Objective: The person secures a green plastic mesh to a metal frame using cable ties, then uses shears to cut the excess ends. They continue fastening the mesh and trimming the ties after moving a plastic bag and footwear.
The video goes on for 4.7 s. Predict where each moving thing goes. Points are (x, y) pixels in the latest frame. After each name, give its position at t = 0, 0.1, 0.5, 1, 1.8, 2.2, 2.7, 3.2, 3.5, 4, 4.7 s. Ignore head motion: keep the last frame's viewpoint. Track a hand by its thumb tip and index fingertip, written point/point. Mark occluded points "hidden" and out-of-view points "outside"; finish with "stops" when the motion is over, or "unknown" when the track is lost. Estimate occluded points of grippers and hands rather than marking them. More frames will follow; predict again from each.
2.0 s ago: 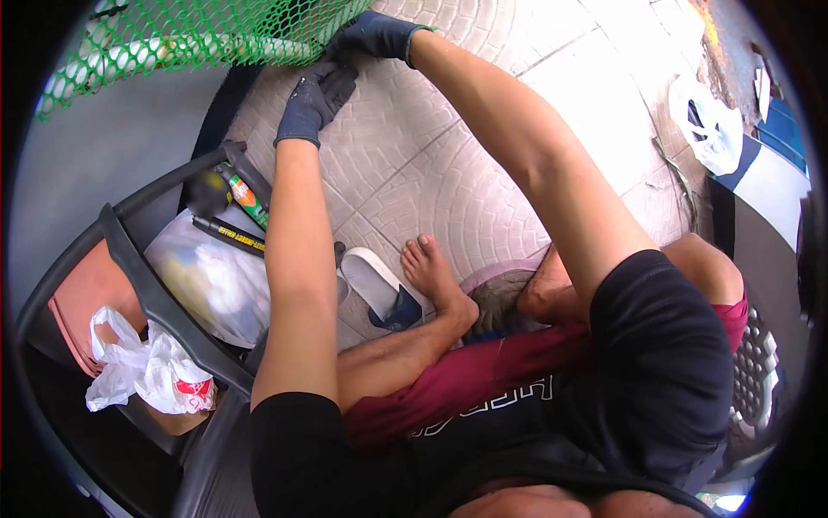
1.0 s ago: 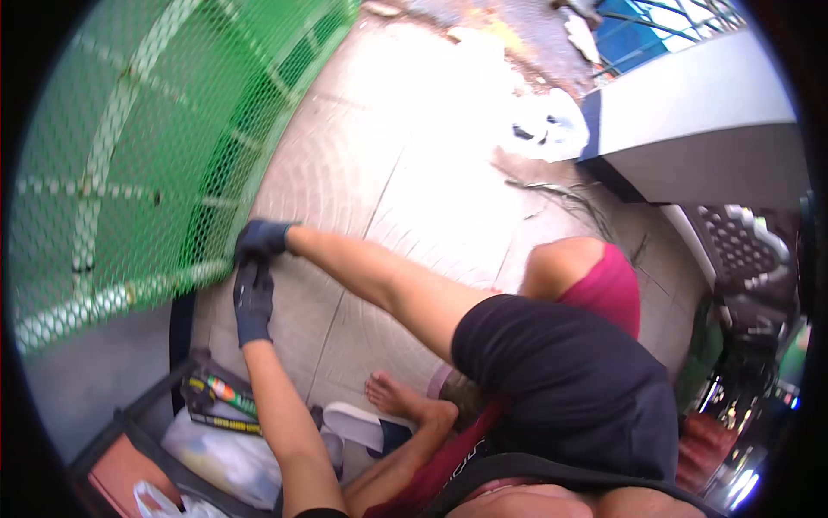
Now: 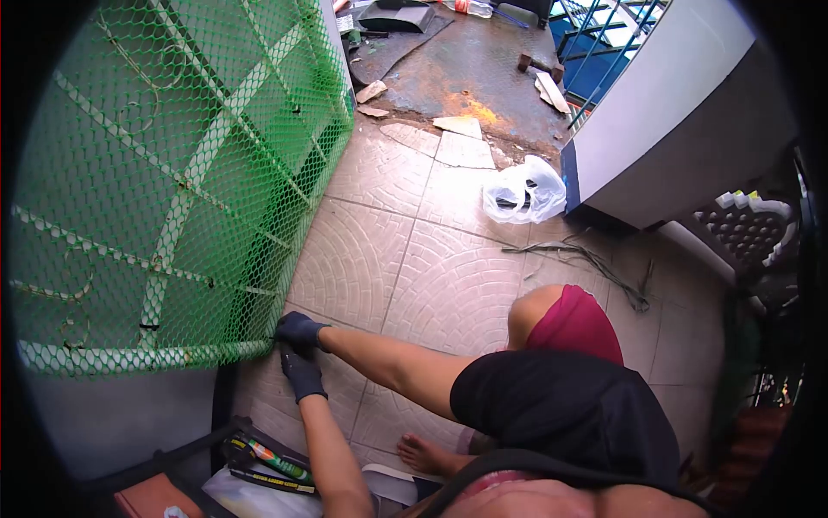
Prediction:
left hand: (284, 337)/(292, 321) (284, 341)/(291, 325) (281, 345)/(283, 329) (293, 342)/(285, 325) (305, 350)/(291, 336) (301, 351)/(291, 336) (290, 352)/(284, 334) (283, 348)/(287, 347) (277, 342)/(281, 343) (285, 341)/(282, 336) (278, 336)/(281, 332)
right hand: (283, 340)/(276, 335) (284, 341)/(276, 338) (284, 341)/(277, 336) (271, 340)/(284, 339) stops

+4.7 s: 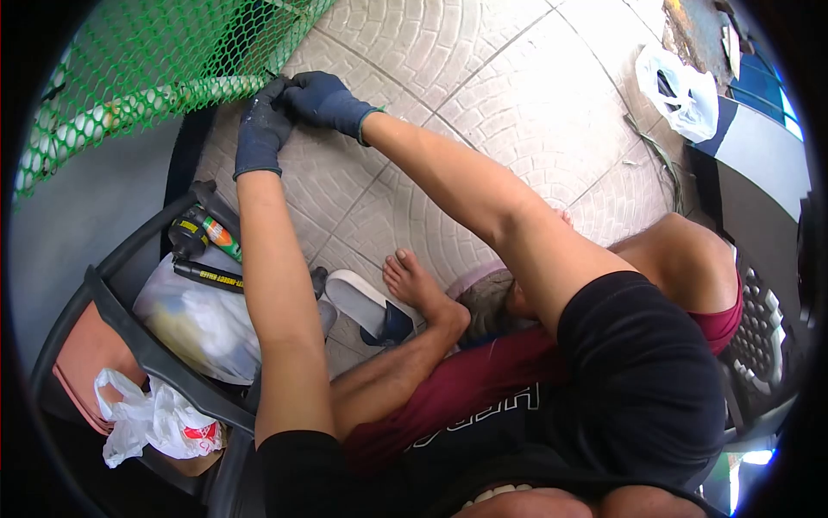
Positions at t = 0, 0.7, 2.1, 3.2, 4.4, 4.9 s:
left hand: (280, 75)/(286, 71) (288, 85)/(287, 82) (270, 85)/(268, 94) (157, 97)/(155, 90) (238, 121)/(236, 119) (256, 80)/(265, 74)
right hand: (280, 87)/(287, 90) (270, 93)/(283, 95) (273, 76)/(284, 99) (258, 74)/(270, 96) (410, 130)/(431, 123) (609, 215)/(611, 209)

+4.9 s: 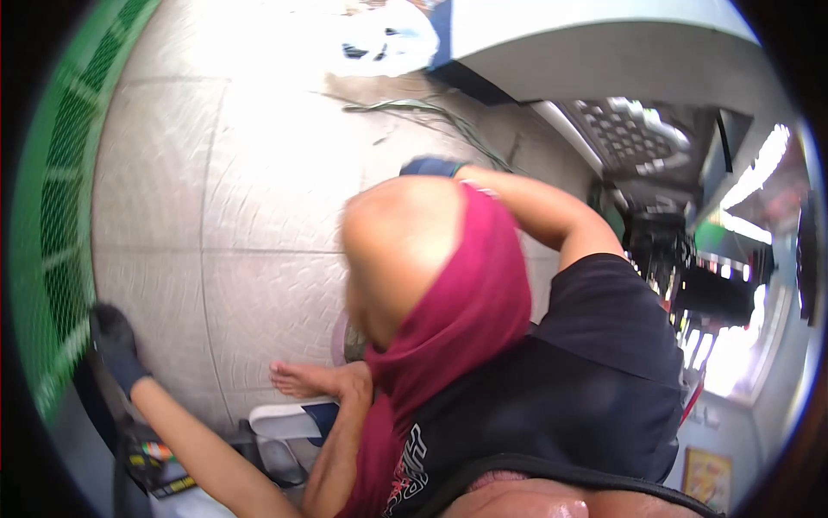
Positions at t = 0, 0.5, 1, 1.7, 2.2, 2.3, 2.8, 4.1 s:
left hand: (93, 311)/(95, 302) (90, 309)/(93, 303) (101, 298)/(105, 286) (113, 182)/(124, 184) (114, 177)/(122, 183) (124, 164)/(127, 173) (148, 206)/(149, 209) (101, 315)/(102, 306)
right hand: (404, 190)/(402, 183) (459, 181)/(468, 181) (656, 8)/(654, 2) (742, 139)/(741, 146) (744, 152)/(743, 155) (741, 153)/(742, 153) (744, 170)/(742, 169) (131, 216)/(147, 193)

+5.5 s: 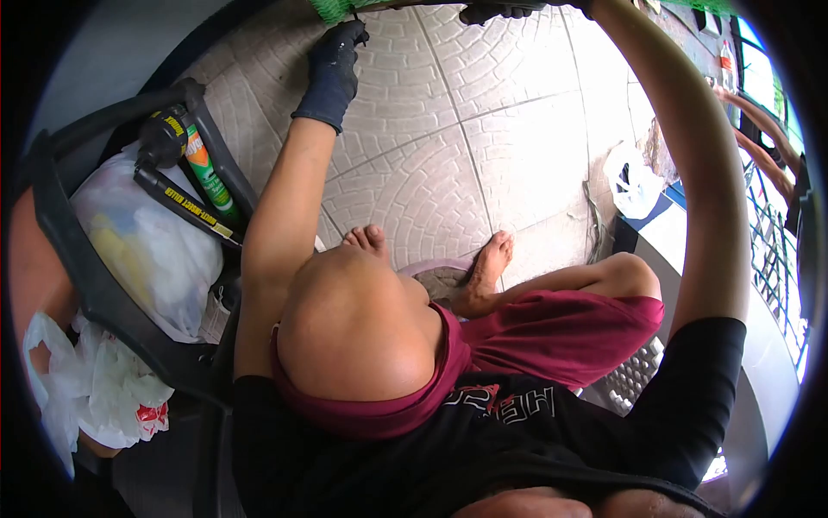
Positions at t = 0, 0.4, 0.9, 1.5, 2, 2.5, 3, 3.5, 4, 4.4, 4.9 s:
metal shears with dark green handles: (433, 3) (409, 4) (377, 5) (467, 28) (477, 127) (530, 145) (483, 125) (491, 140) (498, 154) stops
white plastic bag with red print: (103, 388) (103, 388) (103, 388) (103, 388) (103, 388) (103, 388) (103, 388) (103, 388) (103, 388) (108, 437) hidden
black cable tie: (354, 14) (356, 16) (355, 15) (394, 28) (426, 42) (440, 21) outside hidden hidden hidden hidden
left hand: (357, 21)/(361, 26) (359, 23)/(363, 28) (357, 22)/(359, 25) (366, 35)/(370, 35) (424, 45)/(423, 49) (598, 152)/(591, 148) unknown
right hand: (472, 15)/(483, 25) (462, 17)/(487, 22) (464, 6)/(485, 14) (519, 57)/(537, 45) (522, 154)/(526, 150) (599, 169)/(592, 147) (538, 194)/(546, 177) (563, 163)/(563, 146) (525, 227)/outside (135, 403)/(108, 394) unknown

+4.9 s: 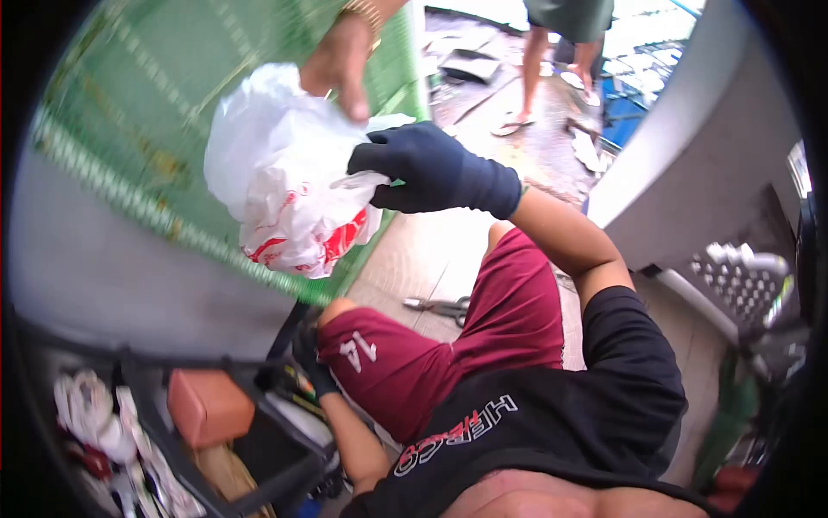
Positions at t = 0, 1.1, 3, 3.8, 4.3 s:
white plastic bag with red print: (298, 181) outside hidden hidden hidden
bunch of black cable ties: hidden hidden hidden (616, 263) (598, 254)
left hand: (306, 329)/(304, 320) (462, 239)/(463, 233) (496, 253)/(495, 255) (596, 271)/(595, 269) (531, 262)/(535, 261)

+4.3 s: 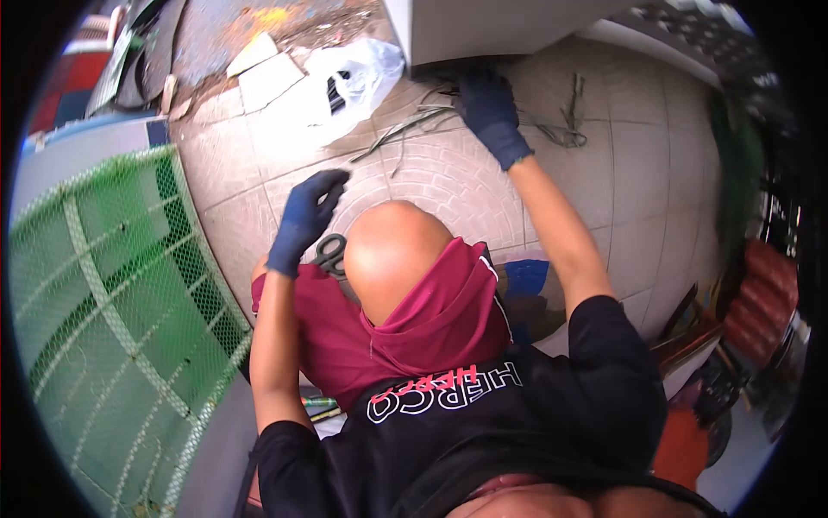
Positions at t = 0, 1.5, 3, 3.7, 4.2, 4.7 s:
bunch of black cable ties: (442, 88) hidden hidden hidden (405, 93) (405, 93)
black cable tie: hidden hidden (234, 194) (188, 184) (178, 184) (169, 184)
left hand: (340, 184)/(345, 171) (176, 234)/(159, 201) (225, 215)/(222, 200) (194, 230)/(177, 220) (194, 182)/(199, 177) (190, 189)/(192, 183)
right hand: (460, 85)/(462, 71) (357, 86)/(352, 84) (246, 186)/(251, 187) (193, 174)/(192, 173) (170, 172)/(169, 173) (175, 180)/(175, 175)

